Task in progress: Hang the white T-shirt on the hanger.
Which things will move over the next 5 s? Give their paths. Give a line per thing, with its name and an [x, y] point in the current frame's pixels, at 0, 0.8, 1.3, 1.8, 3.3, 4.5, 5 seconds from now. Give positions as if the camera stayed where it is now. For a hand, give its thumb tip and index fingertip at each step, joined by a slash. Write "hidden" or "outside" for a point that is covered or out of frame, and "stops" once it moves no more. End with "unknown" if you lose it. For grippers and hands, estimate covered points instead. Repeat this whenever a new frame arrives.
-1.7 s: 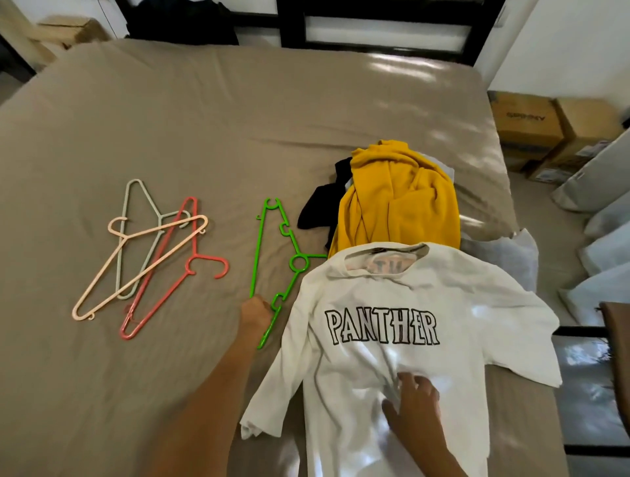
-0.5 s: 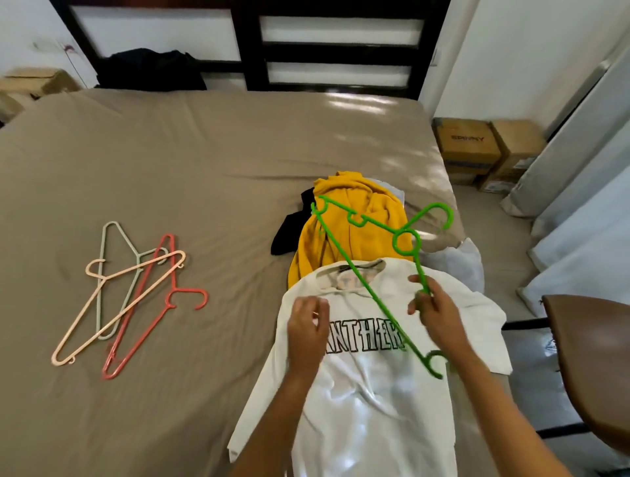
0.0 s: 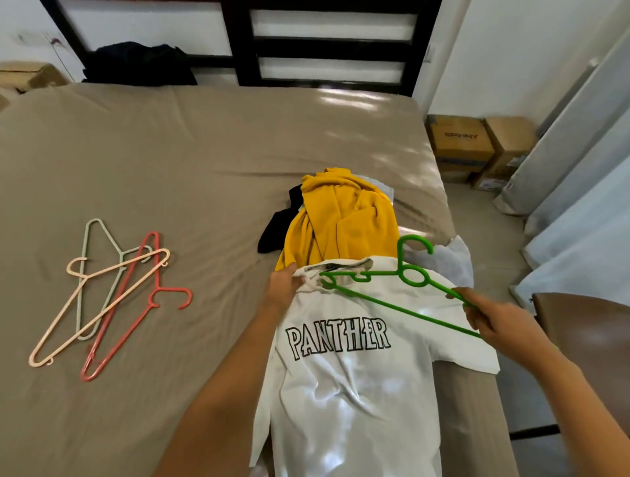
bright green plastic hanger: [409, 284] [363, 266] [366, 269] [363, 275] [300, 281] [299, 299] [304, 297]
white PANTHER T-shirt: [352, 366] [347, 376] [340, 366] [341, 369] [337, 378] [339, 378] [342, 376]
left hand: [307, 276]/[298, 281] [317, 281]/[318, 265] [285, 274]/[295, 263] [298, 268]/[308, 258] [287, 275]/[279, 286] [283, 307]/[278, 316] [303, 297]/[285, 316]
right hand: [467, 306]/[445, 289] [416, 265]/[398, 255] [423, 270]/[412, 265] [416, 278]/[399, 273] [365, 300]/[362, 295] [421, 274]/[416, 281] [421, 266]/[415, 265]

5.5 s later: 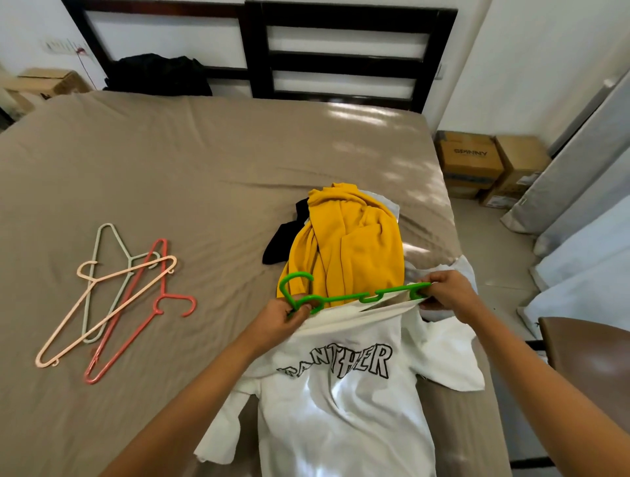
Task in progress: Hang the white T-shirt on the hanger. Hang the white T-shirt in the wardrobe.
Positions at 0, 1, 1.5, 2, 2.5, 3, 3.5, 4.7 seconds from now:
bright green plastic hanger: [310, 306] [304, 317] [334, 310] [373, 274] [620, 168] hidden hidden hidden
white PANTHER T-shirt: [340, 393] [342, 398] [339, 401] [353, 391] [484, 434] hidden hidden hidden
left hand: [310, 304]/[311, 316] [307, 315]/[318, 317] [333, 310]/[316, 323] [309, 311]/[299, 283] [404, 217]/[394, 200] unknown
right hand: [424, 292]/[421, 293] [415, 311]/[413, 309] [374, 295]/[375, 281] [413, 282]/[406, 275] outside unknown

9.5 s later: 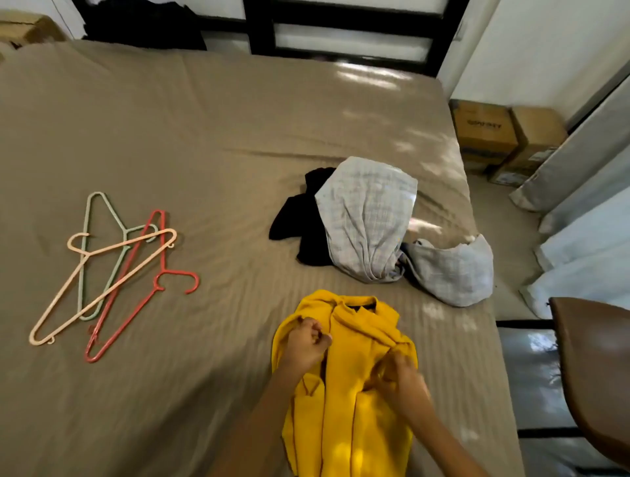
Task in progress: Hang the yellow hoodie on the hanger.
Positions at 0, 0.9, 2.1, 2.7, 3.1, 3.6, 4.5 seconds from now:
yellow sweatshirt: [345, 384] [326, 459] outside [340, 436] [329, 361] stops
peach plastic hanger: [97, 272] [97, 272] [97, 272] [97, 272] [97, 272] [97, 272] [195, 274]
left hand: [330, 336]/[322, 333] [360, 423]/[366, 399] outside [270, 264]/[275, 263] [299, 323]/[292, 291] [145, 280]/[131, 265] [200, 309]/[205, 308]
right hand: [378, 386]/[391, 369] [376, 372]/[369, 352] outside [426, 274]/[433, 289] [319, 321]/[348, 302] [285, 330]/[296, 302] [233, 329]/[253, 303]

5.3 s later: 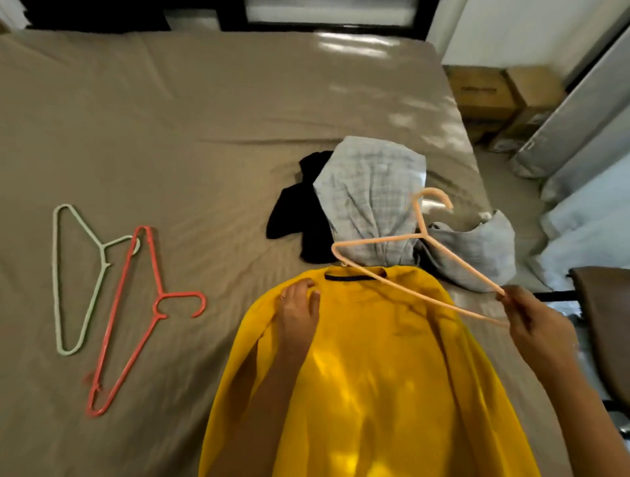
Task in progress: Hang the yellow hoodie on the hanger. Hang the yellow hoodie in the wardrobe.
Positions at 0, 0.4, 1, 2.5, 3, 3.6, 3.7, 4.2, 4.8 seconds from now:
yellow sweatshirt: [364, 379] [366, 374] [347, 378] [348, 388] [376, 381] hidden hidden hidden hidden
peach plastic hanger: [418, 256] [411, 271] [329, 272] [316, 294] [366, 257] hidden hidden hidden hidden
left hand: [317, 285]/[312, 285] [319, 275]/[316, 270] [317, 266]/[305, 277] [304, 289]/[300, 298] [357, 262]/[360, 260] unknown
right hand: [505, 300]/[498, 295] [509, 294]/[502, 291] [381, 290]/[368, 295] [417, 294]/[422, 290] [439, 277]/[432, 270] unknown

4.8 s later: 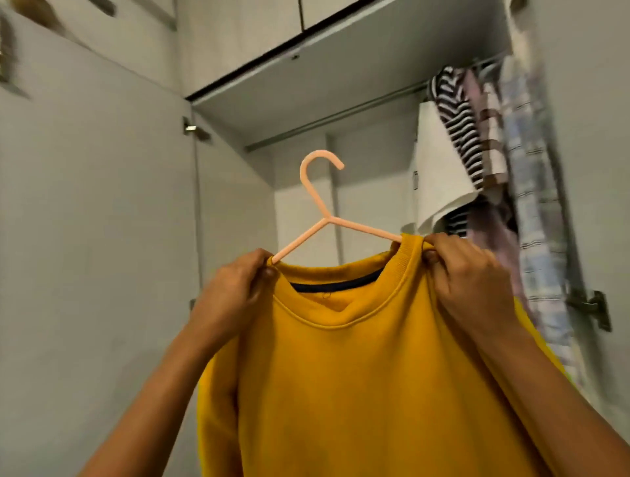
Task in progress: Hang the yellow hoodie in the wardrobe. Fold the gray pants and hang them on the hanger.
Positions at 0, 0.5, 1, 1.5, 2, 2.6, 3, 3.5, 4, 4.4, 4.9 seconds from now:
yellow sweatshirt: [364, 393] [401, 287] [387, 234] [404, 207] [414, 192] [406, 223] [385, 237] [385, 237] hidden hidden hidden
peach plastic hanger: [330, 220] [399, 172] [384, 135] [395, 123] [400, 103] [383, 132] [378, 146] [378, 146] hidden hidden hidden
left hand: [271, 266]/[274, 273] [356, 205]/[357, 211] [354, 165]/[351, 163] [376, 155]/[373, 151] [393, 137]/[393, 134] [398, 166]/[395, 164] [383, 207]/[381, 205] [343, 234]/[342, 235] [204, 303]/[199, 305] outside unknown
right hand: [429, 250]/[426, 247] [456, 200]/[460, 195] [416, 157]/[417, 153] [409, 127]/[410, 123] [415, 105]/[416, 98] [404, 149]/[402, 137] [384, 194]/[386, 186] [351, 232]/[351, 229] [226, 299]/[225, 299] outside unknown

